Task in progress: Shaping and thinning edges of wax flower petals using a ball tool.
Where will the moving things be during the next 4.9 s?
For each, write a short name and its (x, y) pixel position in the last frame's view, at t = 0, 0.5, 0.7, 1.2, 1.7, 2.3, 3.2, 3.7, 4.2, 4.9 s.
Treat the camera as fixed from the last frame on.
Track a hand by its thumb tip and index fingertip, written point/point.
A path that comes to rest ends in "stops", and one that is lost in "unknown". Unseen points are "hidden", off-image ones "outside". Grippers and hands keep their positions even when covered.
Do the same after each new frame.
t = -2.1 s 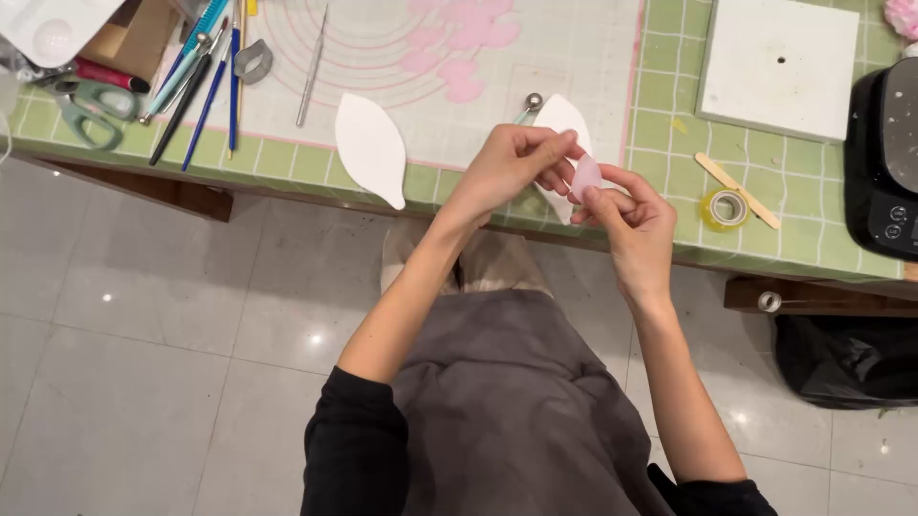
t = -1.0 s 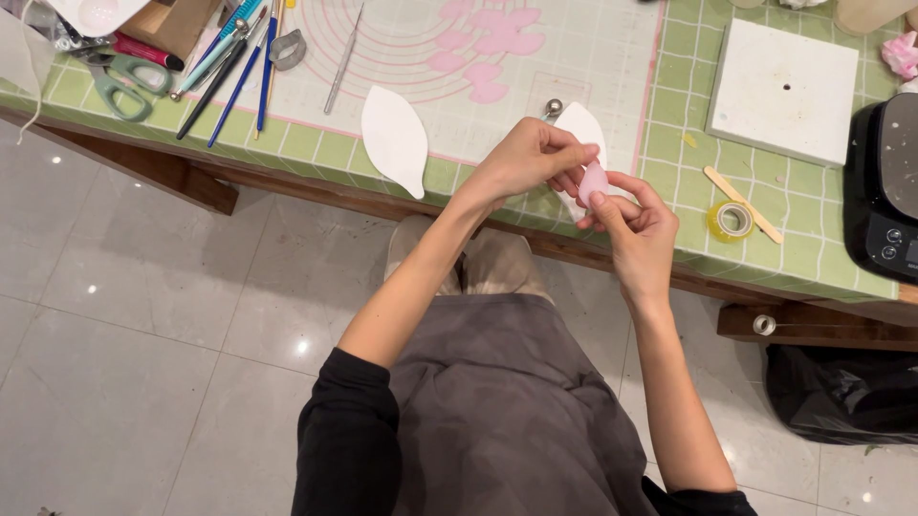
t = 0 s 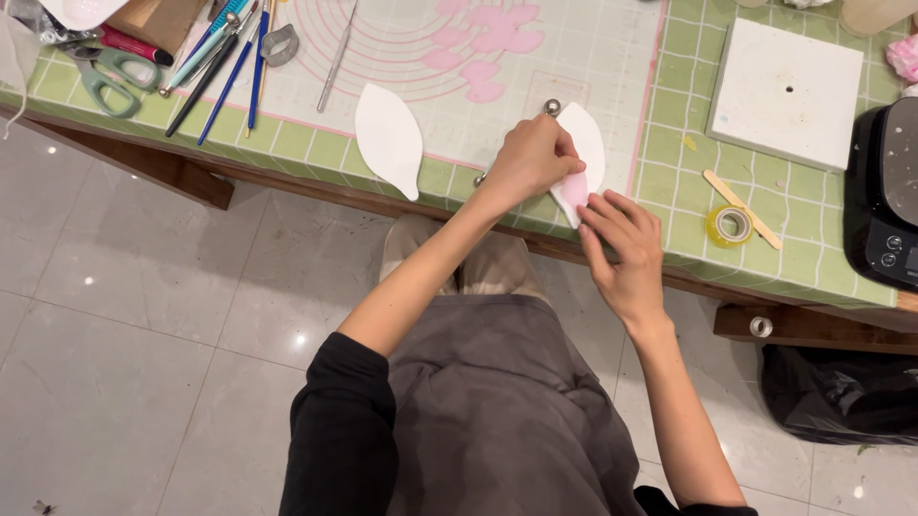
white leaf-shaped veiner mold half: (389, 139) (389, 139) (390, 136) (560, 143) (584, 161) (582, 164) (586, 164) (585, 160) (592, 162) (591, 153)
left hand: (577, 166)/(570, 168) (462, 106)/(463, 90) (379, 133)/(347, 126) (534, 126)/(525, 100) (572, 150)/(557, 132) (566, 157)/(551, 141) (531, 165)/(528, 148) (575, 228)/(584, 218) (592, 235)/(599, 195) (578, 201)/(595, 192)
right hand: (584, 230)/(581, 208) (592, 227)/(588, 202) (599, 211)/(595, 192) (613, 155)/(604, 140) (610, 160)/(616, 146) (606, 163)/(613, 151) (622, 171)/(629, 147) (624, 230)/(609, 208) (613, 220)/(608, 201) (613, 210)/(614, 190)

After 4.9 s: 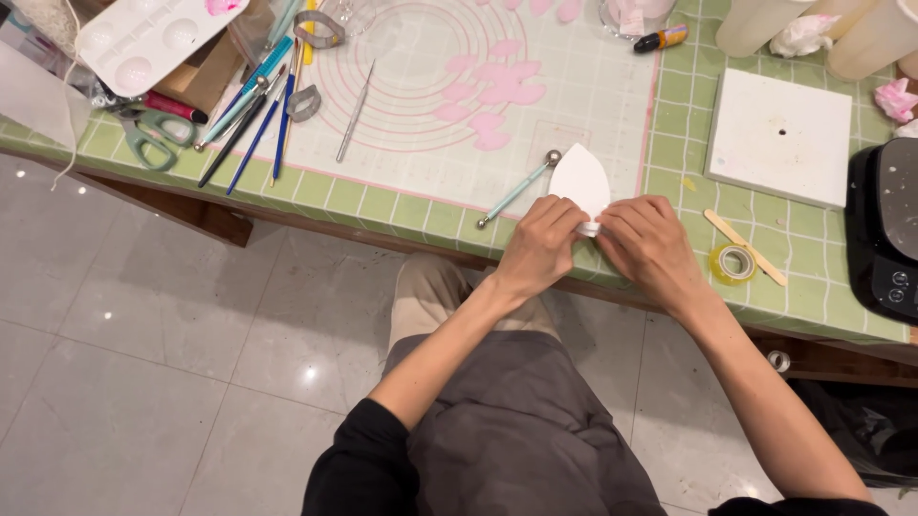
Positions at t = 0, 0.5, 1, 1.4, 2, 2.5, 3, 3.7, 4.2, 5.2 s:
left hand: (568, 231)/(584, 222) (566, 229)/(580, 219) (562, 224)/(577, 216) (564, 220)/(573, 210) (559, 221)/(578, 191) (570, 225)/(574, 202) (570, 222)/(576, 198) (565, 216)/(575, 209) (580, 226)/(584, 208) (579, 222)/(579, 202)
right hand: (603, 238)/(601, 219) (605, 238)/(602, 220) (606, 234)/(599, 213) (605, 231)/(599, 210) (607, 223)/(597, 202) (604, 218)/(593, 197) (600, 221)/(590, 198) (604, 228)/(595, 206) (593, 225)/(593, 209) (597, 206)/(604, 184)

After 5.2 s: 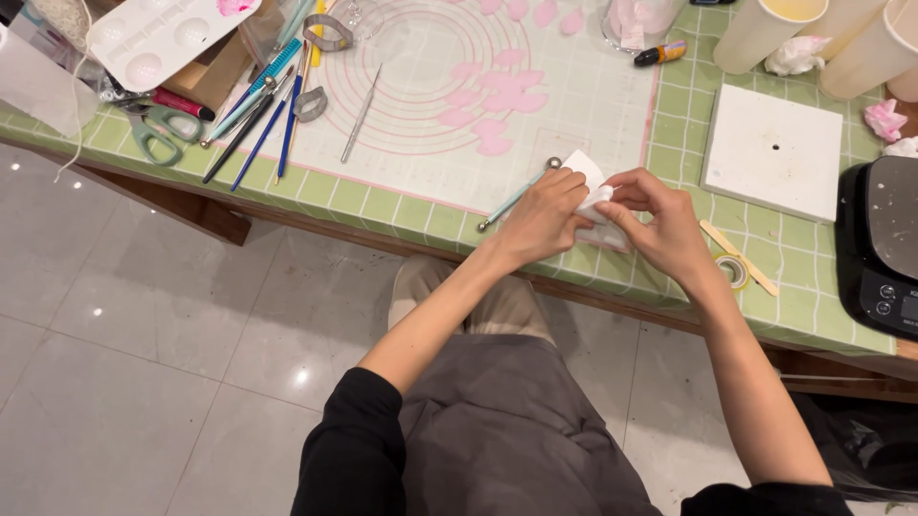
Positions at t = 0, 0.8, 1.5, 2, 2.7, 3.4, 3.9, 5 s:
pink wax petal: hidden hidden (592, 216) (592, 216) (586, 203) (620, 220) (673, 221) (625, 227)
white leaf-shaped veiner mold half: (587, 183) (591, 195) (438, 108) (413, 173) stops
teal-handled metal ball tool: (516, 196) (516, 196) (516, 196) (516, 196) (516, 196) (516, 196) (538, 168) (624, 214)
left hand: (584, 223)/(585, 204) (577, 251)/(586, 211) (418, 114)/(431, 118) (583, 245)/(583, 211) (580, 219)/(578, 213) (592, 223)/(586, 215) (510, 185)/(503, 180) (591, 225)/(585, 219)
right hand: (603, 208)/(610, 186) (603, 244)/(591, 229) (599, 250)/(592, 232) (601, 241)/(597, 234) (603, 244)/(600, 230) (687, 188)/(618, 162) (717, 196)/(696, 145) (702, 188)/(628, 152)

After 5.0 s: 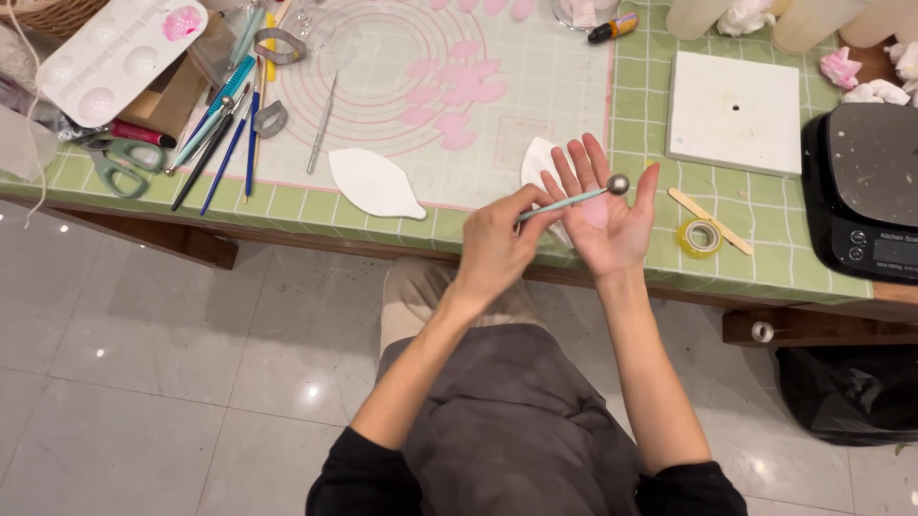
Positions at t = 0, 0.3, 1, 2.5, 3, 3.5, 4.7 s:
teal-handled metal ball tool: (565, 202) (561, 220) (557, 198) (553, 210) (561, 219) (564, 208) (558, 220)
left hand: (555, 213)/(549, 208) (556, 227)/(549, 223) (543, 212)/(546, 218) (540, 214)/(533, 221) (559, 225)/(544, 224) (554, 211)/(537, 228) (555, 226)/(545, 227)
right hand: (663, 164)/(588, 136) (667, 162)/(588, 138) (668, 165)/(593, 144) (660, 162)/(598, 143) (660, 164)/(602, 144) (653, 160)/(598, 146) (664, 164)/(609, 144)

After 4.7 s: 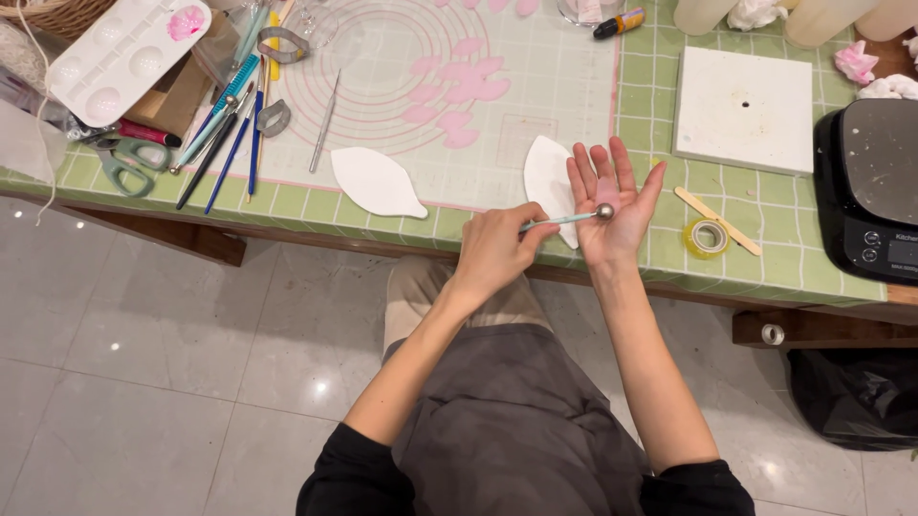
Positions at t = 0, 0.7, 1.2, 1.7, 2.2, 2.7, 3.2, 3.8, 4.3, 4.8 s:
pink wax petal: (607, 196) (603, 205) (555, 158) (575, 183) (570, 193) (557, 209) (552, 221) (549, 222) (548, 217) (546, 212)
teal-handled metal ball tool: (558, 221) (553, 203) (536, 184) (491, 165) stops
left hand: (555, 226)/(545, 227) (543, 198)/(522, 236) (522, 186)/(520, 221) (486, 177)/(477, 179) (552, 197)/(548, 200) (535, 211)/(543, 192) (539, 212)/(546, 200) (538, 213)/(541, 206) (538, 208)/(543, 197) (535, 194)/(542, 187)
right hand: (667, 162)/(611, 141) (655, 158)/(608, 143) (616, 154)/(589, 142) (589, 181)/(603, 151) (587, 194)/(597, 162) (576, 213)/(565, 200) (566, 221)/(553, 214) (561, 220)/(548, 214) (562, 217)/(549, 208) (559, 211)/(552, 196)

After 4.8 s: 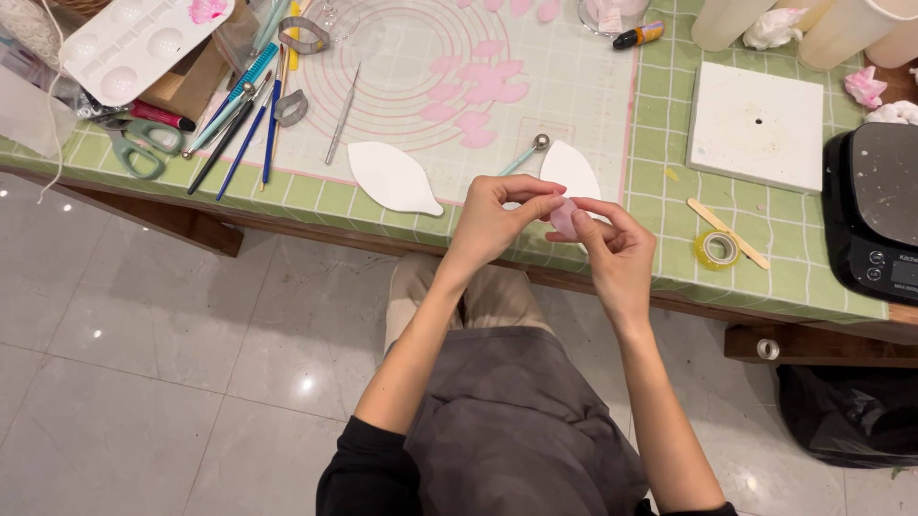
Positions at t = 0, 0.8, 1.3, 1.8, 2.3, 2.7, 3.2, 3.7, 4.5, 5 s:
pink wax petal: (564, 216) (484, 128) (410, 18) (455, 29) (444, 27) stops
white leaf-shaped veiner mold half: (393, 178) (393, 178) (393, 178) (393, 178) (393, 178) (393, 178) (389, 185) (412, 178) (590, 125) (592, 129)
thin silver needle tool: (343, 116) (343, 116) (343, 116) (343, 116) (349, 118) (354, 120) (351, 127) (356, 116) (412, 120) (414, 121)
left hand: (554, 199)/(562, 191) (477, 125)/(478, 109) (406, 4)/outside (452, 17)/(446, 15) (417, 80)/(417, 72) (341, 155)/(329, 155) (332, 157)/(325, 151) (344, 142)/(343, 135) (401, 148)/(402, 143) (399, 151)/(403, 151)
right hand: (578, 216)/(571, 201) (562, 153)/(556, 144) (607, 106)/(592, 113) (609, 105)/(595, 112) (602, 103)/(588, 110) (576, 126)/(573, 124) (402, 238)/(409, 185) (453, 179)/(447, 180) (623, 151)/(625, 145) (613, 164)/(614, 156)

